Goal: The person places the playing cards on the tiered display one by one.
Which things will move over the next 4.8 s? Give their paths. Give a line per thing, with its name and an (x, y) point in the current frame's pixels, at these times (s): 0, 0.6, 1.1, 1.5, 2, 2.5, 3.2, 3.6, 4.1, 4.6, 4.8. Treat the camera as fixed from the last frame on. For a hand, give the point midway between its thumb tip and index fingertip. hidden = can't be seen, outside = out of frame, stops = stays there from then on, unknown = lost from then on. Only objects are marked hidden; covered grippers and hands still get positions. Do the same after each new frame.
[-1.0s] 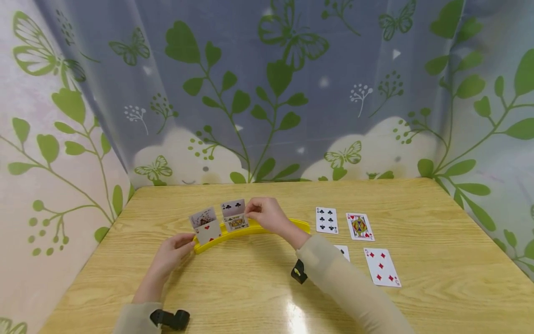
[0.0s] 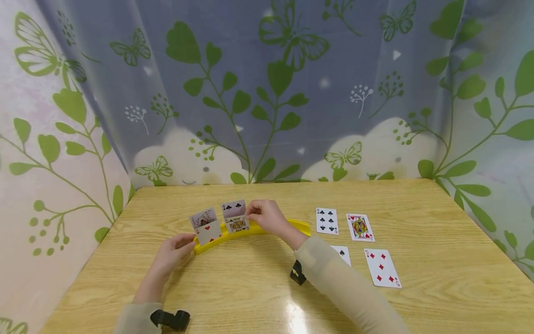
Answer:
right hand: (248, 214) (247, 213) (248, 212) (249, 212) (257, 218) (271, 227) (299, 224) (313, 220) (328, 214) (341, 205) (345, 203)

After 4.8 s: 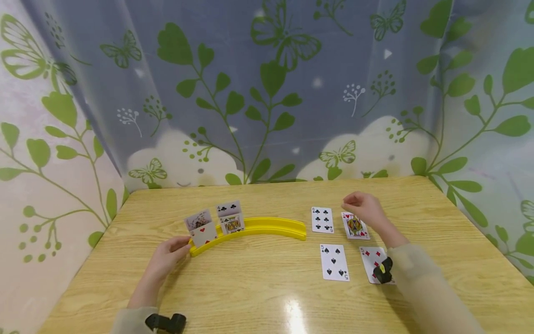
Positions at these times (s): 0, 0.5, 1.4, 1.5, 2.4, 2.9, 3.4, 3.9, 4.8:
right hand: (340, 202) (344, 200) (346, 204) (347, 205) (348, 211) (346, 214) stops

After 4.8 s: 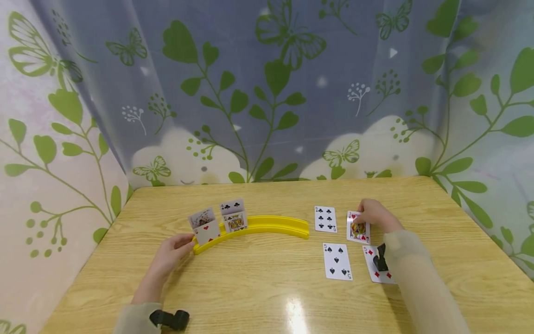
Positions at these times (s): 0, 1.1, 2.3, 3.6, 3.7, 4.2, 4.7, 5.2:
queen of hearts playing card: (359, 227) (356, 221) (353, 221) (297, 219) (293, 217) (281, 213) (270, 209) (266, 208)
right hand: (353, 215) (355, 206) (354, 204) (306, 209) (302, 208) (290, 202) (278, 199) (274, 198)

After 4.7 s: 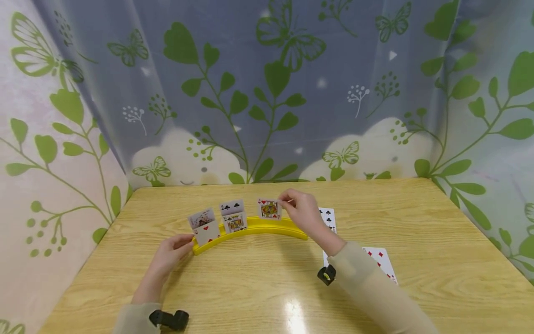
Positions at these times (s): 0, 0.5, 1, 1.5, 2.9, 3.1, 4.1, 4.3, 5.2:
right hand: (278, 200) (273, 199) (272, 199) (272, 200) (274, 197) (274, 197) (276, 199) (279, 205) (303, 223)

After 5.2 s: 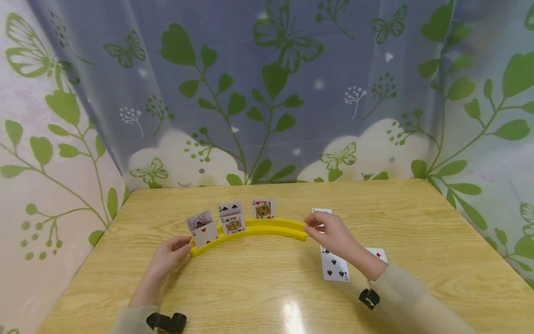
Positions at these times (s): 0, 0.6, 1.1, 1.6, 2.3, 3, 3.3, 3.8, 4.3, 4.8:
right hand: (301, 224) (321, 231) (338, 236) (352, 239) (365, 241) (367, 243) (368, 243) (368, 246) (368, 249) (368, 253)

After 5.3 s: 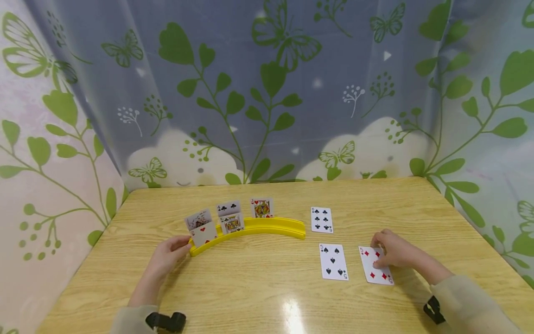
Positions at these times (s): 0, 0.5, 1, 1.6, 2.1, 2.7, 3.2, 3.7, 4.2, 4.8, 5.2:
five of diamonds playing card: (376, 265) (376, 266) (377, 265) (376, 263) (376, 260) (373, 259) (364, 255) (350, 250) (334, 247) (316, 245) (306, 241)
right hand: (367, 253) (368, 253) (369, 252) (371, 246) (374, 241) (374, 238) (366, 233) (353, 230) (339, 227) (323, 226) (314, 225)

